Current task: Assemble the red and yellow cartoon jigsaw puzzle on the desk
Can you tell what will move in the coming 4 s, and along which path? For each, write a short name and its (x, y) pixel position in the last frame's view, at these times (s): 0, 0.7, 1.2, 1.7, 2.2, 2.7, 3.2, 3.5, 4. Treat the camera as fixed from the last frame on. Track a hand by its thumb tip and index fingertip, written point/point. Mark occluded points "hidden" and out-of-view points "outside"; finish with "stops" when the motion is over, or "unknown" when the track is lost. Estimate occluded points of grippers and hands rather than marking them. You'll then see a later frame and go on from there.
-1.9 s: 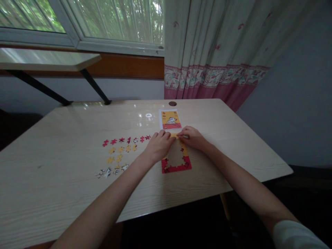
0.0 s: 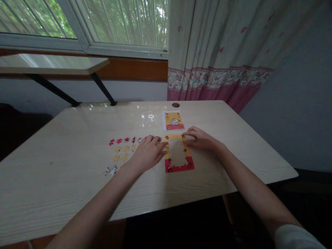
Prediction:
yellow jigsaw piece: (118, 149) hidden hidden (116, 149) (118, 148) (166, 141) (169, 139) (171, 140) (170, 141)
left hand: (165, 152)/(167, 144) (133, 140)/(135, 136) (118, 149)/(117, 146) (117, 150)/(119, 147) (119, 148)/(116, 149) (164, 139)/(162, 136) (168, 138)/(162, 137) (158, 138)/(160, 138) (161, 144)/(164, 144)
right hand: (187, 145)/(182, 135) (187, 144)/(182, 135) (187, 144)/(182, 135) (187, 144)/(182, 135) (187, 144)/(182, 135) (170, 145)/(167, 140) (171, 143)/(169, 139) stops

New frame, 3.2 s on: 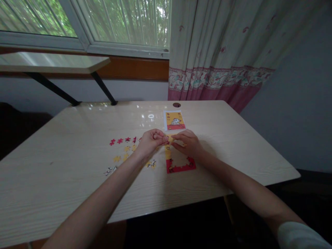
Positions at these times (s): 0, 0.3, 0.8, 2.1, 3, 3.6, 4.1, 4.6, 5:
yellow jigsaw piece: (170, 139) (172, 140) (171, 141) (171, 141) (171, 141) (170, 142) (168, 140) (115, 142) (108, 153)
left hand: (169, 138)/(163, 137) (159, 139)/(161, 138) (162, 145)/(165, 144) (160, 144)/(165, 140) (167, 145)/(168, 145) (168, 141)/(169, 143) (167, 138)/(167, 142) (113, 141)/(114, 144) (107, 149)/(104, 152)
right hand: (172, 143)/(171, 139) (174, 142)/(173, 139) (173, 144)/(172, 140) (173, 143)/(174, 145) (174, 142)/(174, 143) (173, 142)/(173, 142) (171, 143)/(172, 140) (182, 135)/(181, 135) (182, 135)/(182, 135)

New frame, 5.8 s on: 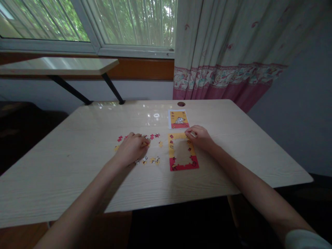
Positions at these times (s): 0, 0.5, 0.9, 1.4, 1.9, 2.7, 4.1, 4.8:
yellow jigsaw piece: (161, 144) (161, 144) (160, 146) (158, 148) (159, 147) (178, 137) (175, 140) (176, 139)
left hand: (147, 146)/(149, 145) (157, 146)/(163, 142) (158, 147)/(161, 144) (158, 147)/(159, 145) (156, 147)/(157, 148) (175, 138)/(178, 137) (166, 143)/(172, 141) (169, 144)/(173, 142)
right hand: (187, 133)/(186, 134) (186, 134)/(186, 135) (186, 134)/(185, 135) (185, 134)/(185, 136) (184, 135)/(184, 136) (179, 140)/(178, 137) (178, 142)/(178, 139) (179, 142)/(178, 142)

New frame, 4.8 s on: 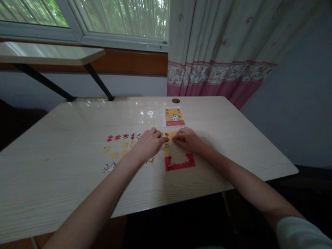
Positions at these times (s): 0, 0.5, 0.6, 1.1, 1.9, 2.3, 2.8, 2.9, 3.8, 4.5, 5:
yellow jigsaw piece: (115, 155) (115, 155) (115, 155) (115, 155) hidden hidden (114, 155) (114, 155) (173, 133) (173, 136) (174, 137)
left hand: (164, 143)/(168, 140) (163, 143)/(168, 140) (163, 142)/(168, 140) (164, 143)/(168, 140) (111, 154)/(115, 155) (110, 153)/(116, 152) (110, 154)/(111, 156) (110, 156)/(110, 156) (173, 134)/(169, 129) (164, 139)/(166, 135) (172, 137)/(172, 139)
right hand: (174, 140)/(174, 140) (185, 131)/(184, 132) (187, 131)/(185, 131) (185, 135)/(182, 132) (186, 134)/(182, 132) (186, 135)/(183, 132) (186, 135)/(183, 132) (186, 135)/(182, 132) (175, 136)/(173, 132) (177, 138)/(177, 134) (175, 137)/(176, 133)

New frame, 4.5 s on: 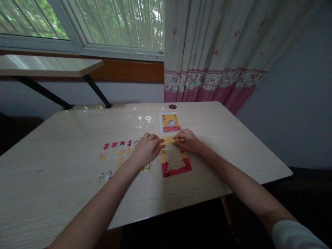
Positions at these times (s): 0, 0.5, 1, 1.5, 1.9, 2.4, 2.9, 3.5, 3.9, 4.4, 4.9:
left hand: (161, 145)/(164, 141) (169, 142)/(170, 144) (170, 141)/(170, 144) (162, 145)/(166, 143) (160, 146)/(168, 144) (161, 147)/(171, 144) (162, 148)/(171, 144) (163, 149)/(171, 144) (115, 154)/(114, 159) (118, 162)/(117, 164) (119, 163)/(118, 163)
right hand: (174, 144)/(174, 139) (172, 143)/(173, 138) (172, 146)/(171, 139) (173, 145)/(174, 139) (173, 146)/(173, 141) (173, 145)/(173, 142) (179, 141)/(177, 137) (181, 143)/(178, 138) (182, 139)/(180, 137) stops

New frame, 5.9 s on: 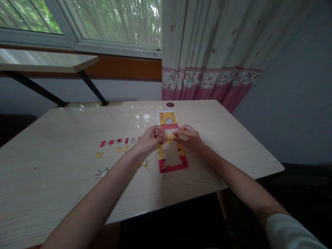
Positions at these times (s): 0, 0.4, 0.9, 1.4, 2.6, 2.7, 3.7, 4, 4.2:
left hand: (168, 137)/(163, 133) (165, 138)/(164, 137) (168, 146)/(170, 142) (168, 147)/(171, 142) (167, 146)/(169, 143) (167, 146)/(168, 143) (172, 137)/(170, 140) (170, 137)/(168, 140) (172, 139)/(170, 143)

